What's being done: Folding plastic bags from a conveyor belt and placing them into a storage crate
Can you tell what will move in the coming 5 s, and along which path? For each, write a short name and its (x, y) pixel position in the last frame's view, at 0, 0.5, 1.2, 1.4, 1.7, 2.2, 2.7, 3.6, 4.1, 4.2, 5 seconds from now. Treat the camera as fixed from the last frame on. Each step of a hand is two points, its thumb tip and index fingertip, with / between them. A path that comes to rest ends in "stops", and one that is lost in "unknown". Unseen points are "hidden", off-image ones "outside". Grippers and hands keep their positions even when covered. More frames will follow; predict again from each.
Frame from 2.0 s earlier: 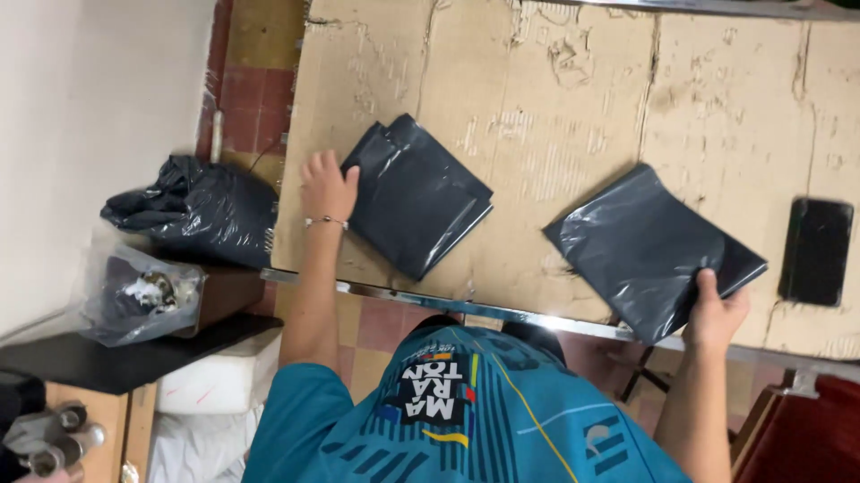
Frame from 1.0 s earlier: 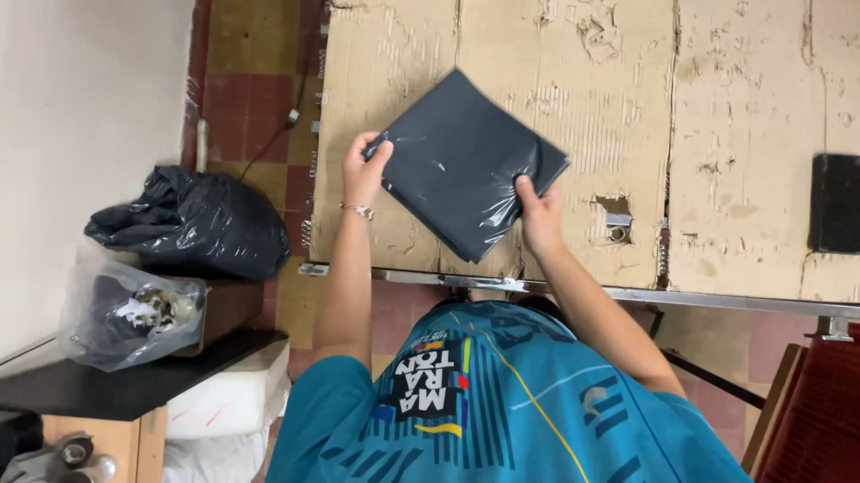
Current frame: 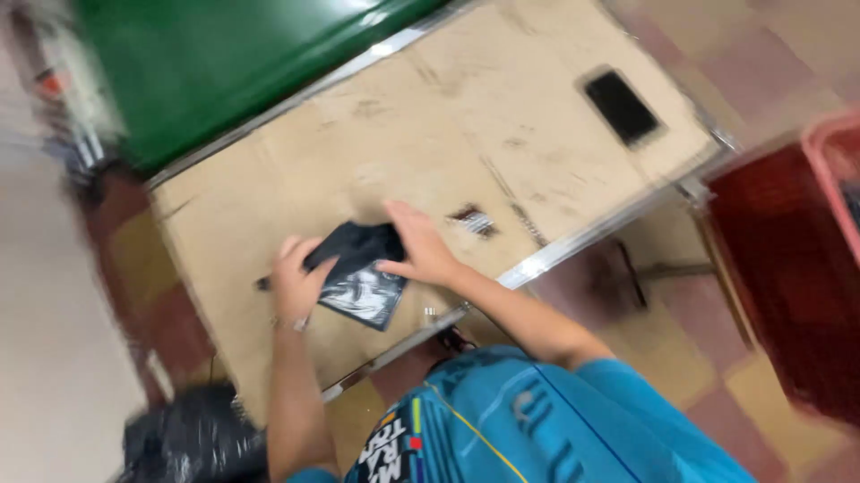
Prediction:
black plastic bag: (352, 274) (749, 240) hidden hidden hidden hidden hidden hidden hidden hidden hidden
black plastic bag: (352, 268) (833, 250) outside outside outside outside hidden hidden hidden hidden hidden
black plastic bag: hidden hidden hidden hidden hidden hidden outside outside (162, 93) (148, 145) (282, 225)
left hand: (339, 254)/(325, 237) (735, 236)/(718, 176) outside outside outside (669, 280)/(659, 261) (366, 245)/(366, 242) (232, 123)/(255, 125) (284, 247)/(311, 259) (292, 283)/(311, 299) (247, 274)/(219, 282)
right hand: (378, 272)/(383, 206) (832, 270)/(840, 264) outside outside outside outside (477, 176)/(470, 168) (414, 0)/(408, 24) (467, 223)/(458, 210) (430, 229)/(431, 186) (387, 166)/(391, 161)

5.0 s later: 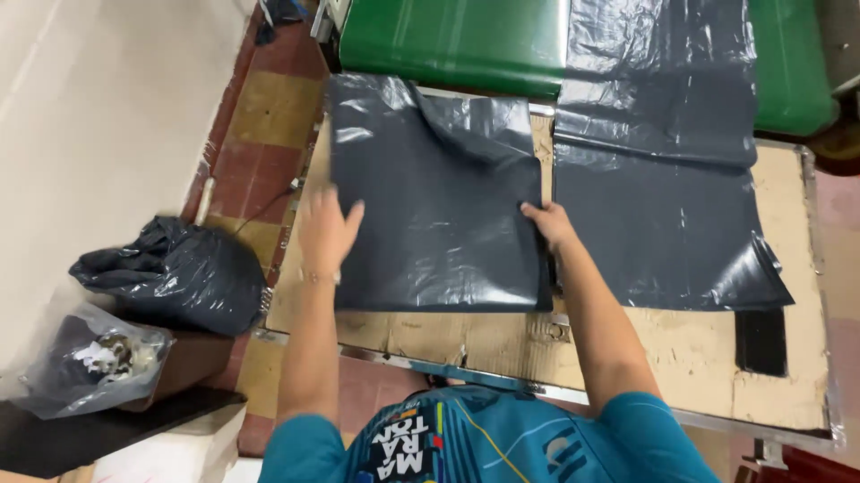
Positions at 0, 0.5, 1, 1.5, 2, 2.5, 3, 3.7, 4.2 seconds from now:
black plastic bag: (437, 201) (443, 180) (433, 179) (431, 187) (434, 241) (441, 253) (455, 284) (419, 257) (400, 257)
left hand: (363, 205)/(336, 192) (443, 221)/(428, 193) (470, 219)/(462, 184) (348, 160)/(402, 176) (355, 215)/(342, 199) (377, 312)/(368, 302) (435, 296)/(438, 305) (421, 238)/(412, 211) (596, 294)/(598, 261)
right hand: (522, 204)/(526, 201) (520, 202)/(530, 198) (516, 141)/(528, 147) (525, 168)/(529, 159) (528, 285)/(521, 277) (414, 327)/(405, 292) (448, 350)/(442, 339) (666, 265)/(684, 256) (725, 249)/(767, 223)

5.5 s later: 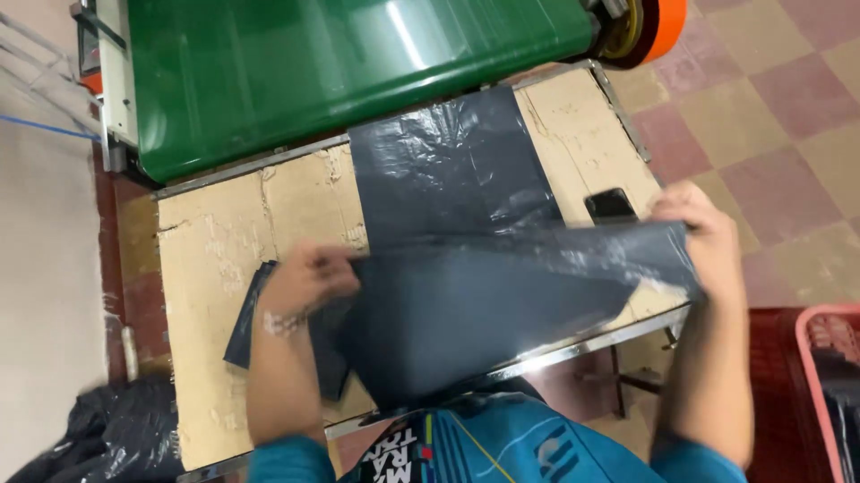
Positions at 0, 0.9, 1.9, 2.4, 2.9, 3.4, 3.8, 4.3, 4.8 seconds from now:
black plastic bag: (285, 333) (285, 333) (285, 333) (285, 333) (285, 333) (285, 333) (285, 333) (310, 327) (300, 327)
black plastic bag: (484, 275) (457, 208) (473, 257) (479, 248) (542, 257) (546, 255) (503, 273) (306, 316) (302, 322)
left hand: (341, 280)/(356, 276) (415, 200)/(402, 184) (384, 240)/(370, 234) (450, 326)/(444, 330) (485, 227)/(476, 245) (502, 234)/(485, 225) (448, 300)/(421, 286) (249, 314)/(236, 315) (271, 304)/(240, 290)
right hand: (646, 225)/(647, 222) (501, 137)/(523, 122) (571, 267)/(556, 251) (492, 323)/(477, 283) (566, 305)/(561, 315) (577, 284)/(571, 290) (509, 272)/(513, 264) (334, 339)/(341, 331) (317, 413)/(286, 381)

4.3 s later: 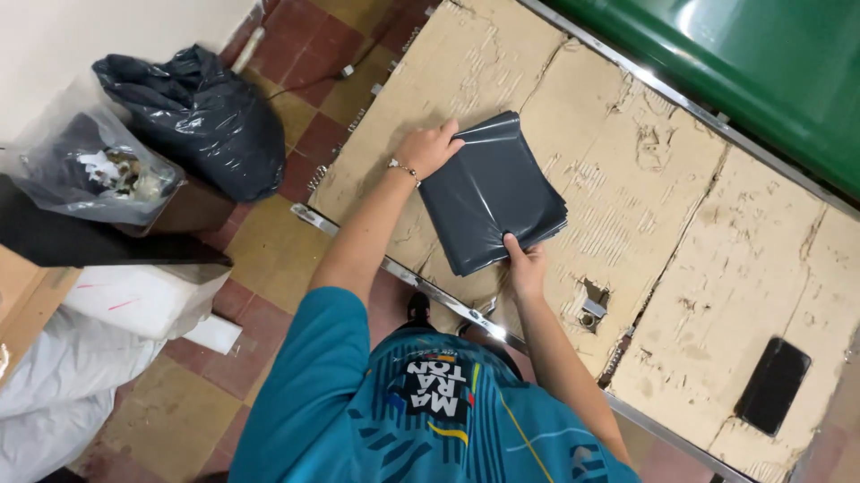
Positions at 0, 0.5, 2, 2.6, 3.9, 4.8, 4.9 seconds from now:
black plastic bag: (486, 201) (485, 195) outside hidden hidden hidden hidden
black plastic bag: (490, 190) (492, 192) outside outside hidden hidden hidden
left hand: (462, 144)/(450, 134) (490, 156)/(479, 119) outside outside (479, 317)/(483, 309) (506, 206)/(493, 208) (509, 205)/(495, 207)
right hand: (506, 233)/(514, 231) (436, 267)/(447, 224) outside outside (634, 302)/(664, 296) (627, 291)/(675, 287) (629, 292)/(676, 287)

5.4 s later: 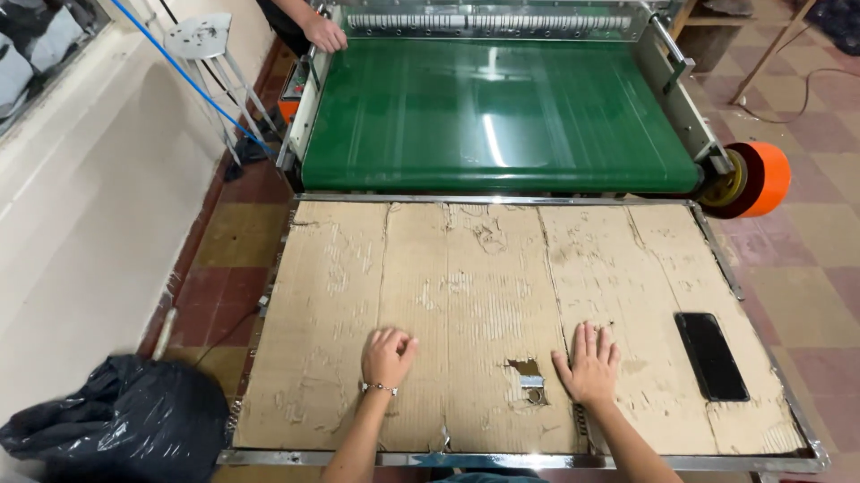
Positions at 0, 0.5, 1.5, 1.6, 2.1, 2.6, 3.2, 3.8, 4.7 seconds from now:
black plastic bag: (403, 11) (403, 11) (403, 11) (427, 81) (358, 245) (346, 310) (315, 422) (378, 281) (390, 264)
black plastic bag: (528, 11) (528, 11) (528, 11) (557, 99) (571, 229) stops
left hand: (413, 339)/(406, 348) (415, 293)/(413, 300) (368, 191)/(390, 197) (368, 201)/(378, 212) (367, 371)/(364, 369) (398, 421)/(381, 366) outside (301, 268)/(310, 268) (393, 287)/(391, 281)
right hand: (553, 350)/(581, 322) (560, 289)/(566, 281) (566, 191)/(547, 203) (559, 207)/(552, 216) (504, 300)/(463, 313) (459, 340)/(474, 323) outside/(562, 476) (458, 241)/(466, 241) (446, 232)/(458, 222)

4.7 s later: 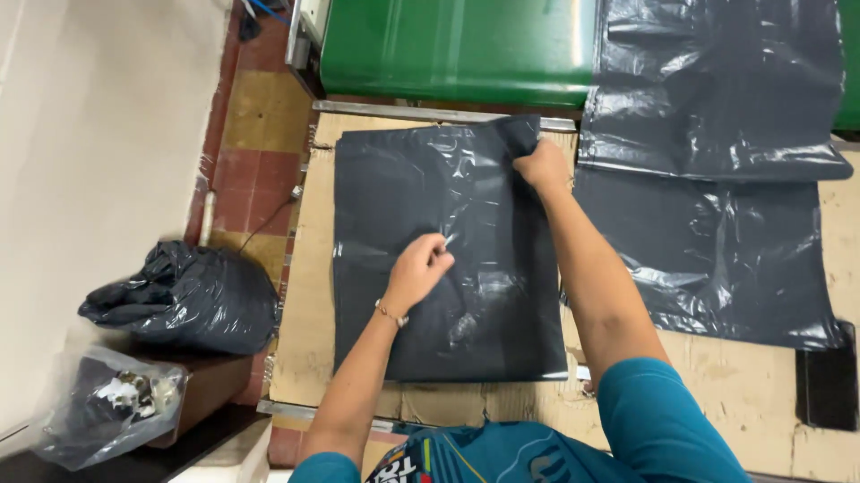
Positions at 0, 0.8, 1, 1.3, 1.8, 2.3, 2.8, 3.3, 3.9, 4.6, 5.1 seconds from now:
black plastic bag: (447, 255) (442, 335) (443, 339) (437, 336) (468, 361) (429, 347) stops
black plastic bag: (712, 168) (712, 168) (712, 168) (712, 168) (712, 168) (712, 168) (716, 180) (754, 169) (745, 163) outside (628, 290)
left hand: (445, 253)/(442, 243) (366, 285)/(336, 264) (450, 318)/(437, 277) (399, 392)/(383, 341) (399, 315)/(406, 346) (402, 310)/(387, 284) (628, 339)/(637, 296) (632, 349)/(640, 295) (624, 299)/(618, 299) outside (546, 224)/(522, 227)
right hand: (517, 166)/(535, 151) (531, 372)/(522, 334) (428, 329)/(435, 292) (483, 318)/(497, 281) (476, 419)/(469, 415) (636, 376)/(634, 362) (765, 293)/(824, 285) (805, 284)/(837, 263) (687, 374)/(686, 366) outside (734, 238)/(744, 230)

